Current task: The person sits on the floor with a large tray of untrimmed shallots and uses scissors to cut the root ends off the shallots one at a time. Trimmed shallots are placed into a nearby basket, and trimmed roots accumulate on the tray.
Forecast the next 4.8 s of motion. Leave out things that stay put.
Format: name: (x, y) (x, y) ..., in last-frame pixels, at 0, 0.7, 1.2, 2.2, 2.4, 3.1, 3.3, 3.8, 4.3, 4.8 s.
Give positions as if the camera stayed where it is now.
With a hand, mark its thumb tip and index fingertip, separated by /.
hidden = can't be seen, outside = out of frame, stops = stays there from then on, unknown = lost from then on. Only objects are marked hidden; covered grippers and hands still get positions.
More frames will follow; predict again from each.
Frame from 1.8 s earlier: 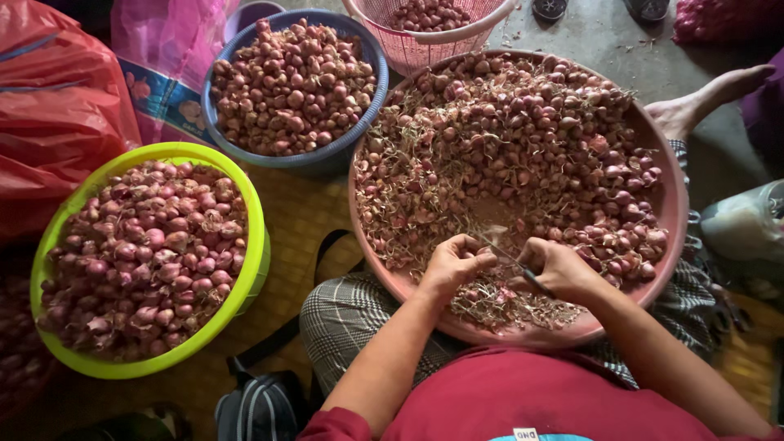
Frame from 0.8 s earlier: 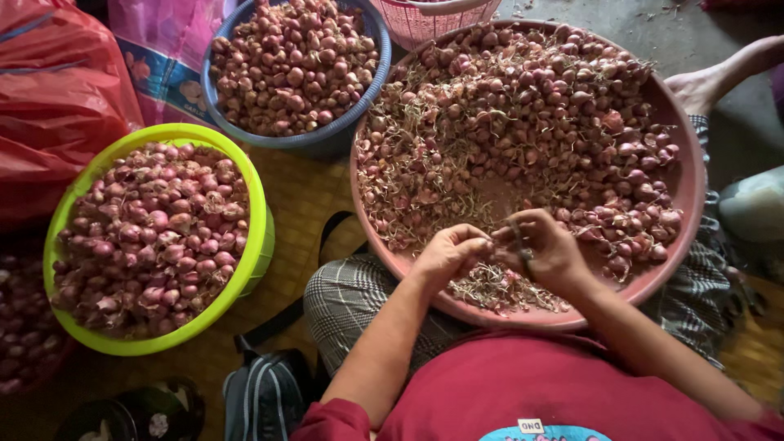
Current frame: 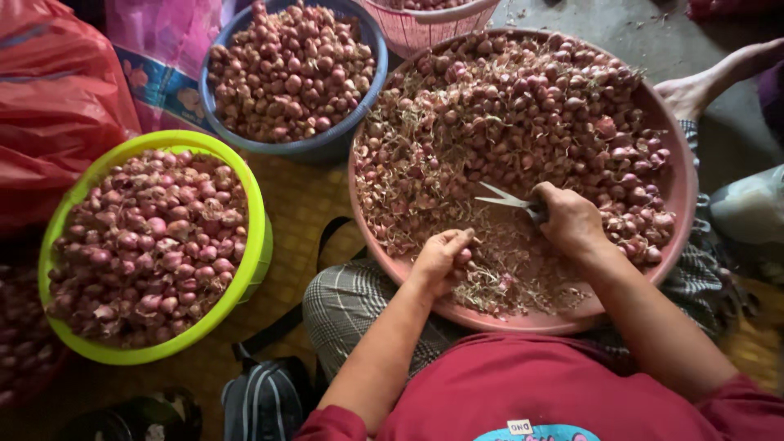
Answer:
black-handled scissors: (521, 203) (530, 215) (521, 228) (517, 253) (531, 254) (550, 210) (534, 222) (531, 265) (535, 228) (518, 238)
handful of small red shallots: (463, 256) (488, 260) (487, 247) (481, 242) (477, 245) (494, 249) (486, 250) (492, 244) (469, 254) (491, 254)
left hand: (468, 230)/(470, 242) (496, 237)/(499, 241) (488, 234)/(489, 234) (488, 234)/(483, 234) (486, 236)/(481, 233) (496, 234)/(502, 235) (492, 235)/(496, 237) (497, 240)/(493, 238) (478, 231)/(477, 229) (497, 243)/(500, 243)
right hand: (537, 215)/(536, 193) (507, 230)/(516, 206) (502, 243)/(510, 215) (510, 274)/(524, 254) (519, 266)/(528, 250) (524, 232)/(532, 207) (507, 238)/(515, 213) (516, 283)/(525, 260) (531, 254)/(537, 231) (509, 255)/(516, 227)

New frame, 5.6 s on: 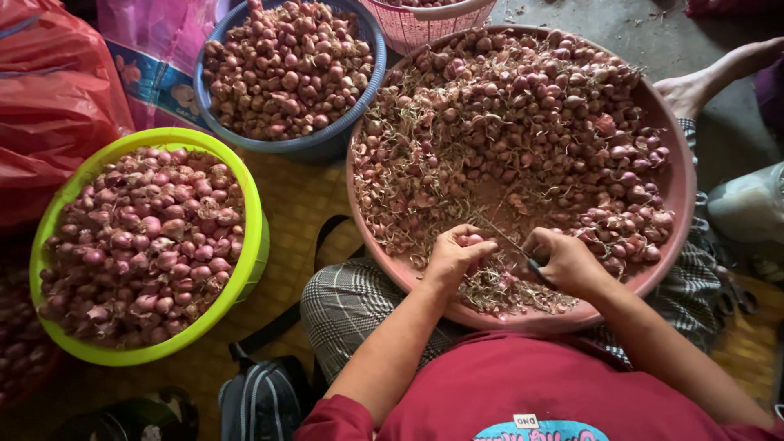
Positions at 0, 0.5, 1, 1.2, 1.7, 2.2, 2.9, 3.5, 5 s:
black-handled scissors: (522, 251) (542, 208) (595, 205) (585, 204) (634, 215) (570, 218) (536, 224) (525, 256) (507, 204)
handful of small red shallots: (473, 244) (486, 254) (462, 241) (451, 217) hidden hidden hidden hidden hidden
left hand: (493, 244)/(488, 237) (501, 259)/(500, 253) (456, 217)/(477, 219) (438, 197)/(456, 198) (522, 145)/(522, 140) (497, 211)/(497, 205) (467, 219)/(466, 204) (481, 235)/(475, 230) (463, 230)/(467, 227)
right hand: (515, 272)/(528, 255) (515, 210)/(526, 194) (578, 228)/(585, 196) (574, 232)/(573, 200) (610, 225)/(624, 203) (549, 238)/(565, 209) (516, 241)/(520, 210) (513, 280)/(528, 251) (515, 215)/(520, 192)

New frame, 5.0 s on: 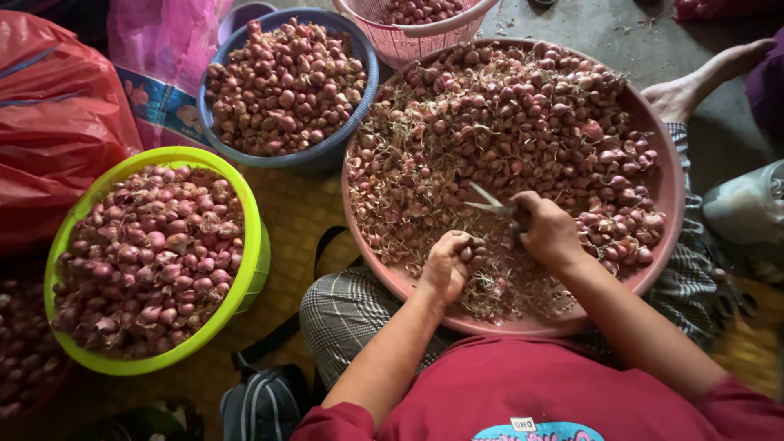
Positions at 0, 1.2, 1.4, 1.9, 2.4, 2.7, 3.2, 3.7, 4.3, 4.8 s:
black-handled scissors: (505, 211) (521, 236) (525, 237) (531, 242) (535, 258) (534, 214) (484, 248) (520, 223) (546, 234) (528, 229)
handful of small red shallots: (469, 251) (494, 253) (498, 257) (484, 245) (477, 253) (476, 250) (476, 253) (474, 240) (478, 255) (477, 255)
left hand: (462, 237)/(466, 235) (499, 244)/(497, 244) (499, 252)/(501, 249) (487, 238)/(488, 233) (483, 243)/(481, 241) (475, 239)/(478, 237) (493, 244)/(489, 234) (482, 240)/(482, 232) (480, 242)/(479, 237) (480, 239)/(482, 239)
right hand: (513, 222)/(517, 198) (509, 255)/(517, 228) (511, 252)/(517, 227) (515, 263)/(534, 236) (525, 270)/(532, 253) (551, 226)/(551, 207) (500, 253)/(491, 226) (508, 251)/(528, 221) (539, 251)/(541, 229) (541, 245)/(540, 225)

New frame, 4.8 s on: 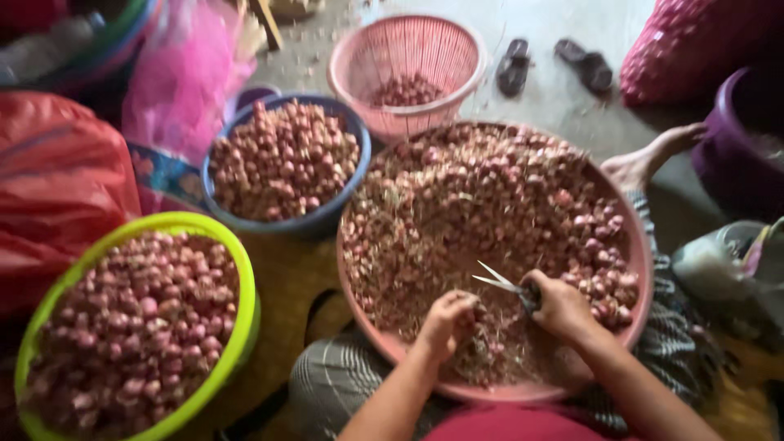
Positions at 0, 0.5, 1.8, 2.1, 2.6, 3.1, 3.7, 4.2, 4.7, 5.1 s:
black-handled scissors: (514, 289) (508, 294) (508, 261) (499, 290) (498, 278) (500, 307) (505, 335) (513, 311) (529, 298) (502, 300)
left hand: (470, 300)/(472, 300) (483, 306)/(482, 300) (466, 297)/(459, 310) (483, 304)/(486, 306) (473, 298)/(475, 298) (474, 302)/(473, 296) (462, 294)/(456, 291) (463, 301)/(460, 297) (475, 304)/(476, 302) (488, 310)/(492, 310)
right hand: (528, 305)/(526, 285) (491, 297)/(497, 276) (521, 267)/(522, 251) (507, 297)/(499, 277) (490, 305)/(498, 271) (502, 332)/(510, 311) (489, 343)/(499, 322) (516, 328)/(513, 308) (540, 307)/(540, 288) (494, 320)/(498, 291)

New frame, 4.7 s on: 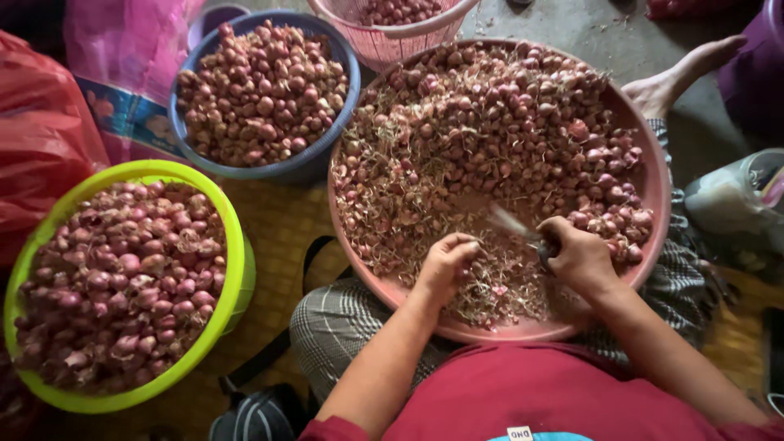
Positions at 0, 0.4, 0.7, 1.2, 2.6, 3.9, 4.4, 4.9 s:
black-handled scissors: (529, 236) (502, 240) (520, 234) (534, 255) (493, 235) (512, 240) (507, 269) (472, 200)
left hand: (474, 245)/(475, 242) (488, 250)/(492, 250) (484, 245)/(486, 242) (473, 248)/(475, 244) (478, 246)/(483, 247) (463, 237)/(461, 234) (465, 240)/(463, 235) (455, 231)/(451, 241)
right hand: (540, 245)/(542, 226) (493, 260)/(498, 231) (504, 258)/(516, 226) (536, 261)/(531, 246) (486, 254)/(489, 226) (498, 265)/(508, 241) (491, 278)/(500, 267) (495, 206)/(482, 186)

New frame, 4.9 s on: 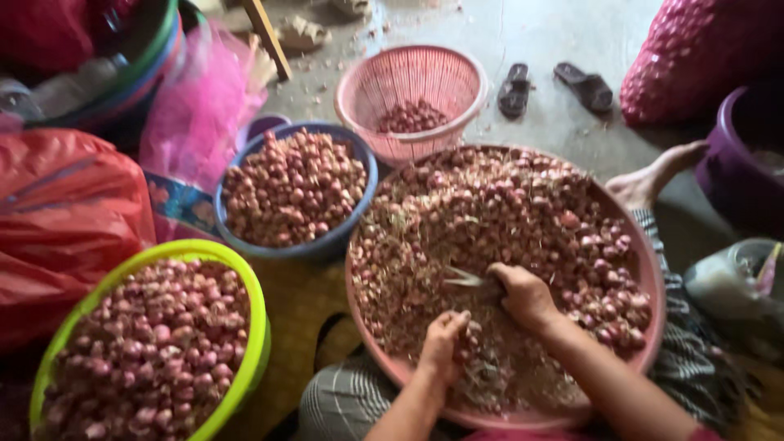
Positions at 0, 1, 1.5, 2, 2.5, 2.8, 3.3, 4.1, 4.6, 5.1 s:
black-handled scissors: (480, 283) (481, 310) (488, 311) (499, 311) (505, 338) (520, 338) (522, 324) (528, 310) (498, 319) (512, 316)
handful of small red shallots: (467, 334) (466, 330) (467, 333) (470, 331) (460, 324) (466, 337) (459, 331) (462, 334) (479, 350) (481, 351)
left hand: (465, 313)/(462, 322) (472, 313)/(471, 323) (473, 320)/(473, 325) (479, 326)/(479, 326) (472, 323)/(474, 319) (472, 324)/(474, 320) (438, 310)/(465, 308) (445, 311)/(468, 310) (473, 324)/(483, 325) (472, 328)/(482, 330)
right hand: (502, 289)/(489, 269) (476, 324)/(483, 299) (481, 331)/(478, 299) (486, 322)/(485, 298) (505, 364)/(515, 336) (507, 350)/(517, 331) (504, 336)/(507, 308) (524, 333)/(522, 302) (497, 331)/(492, 306) (500, 334)/(499, 307)

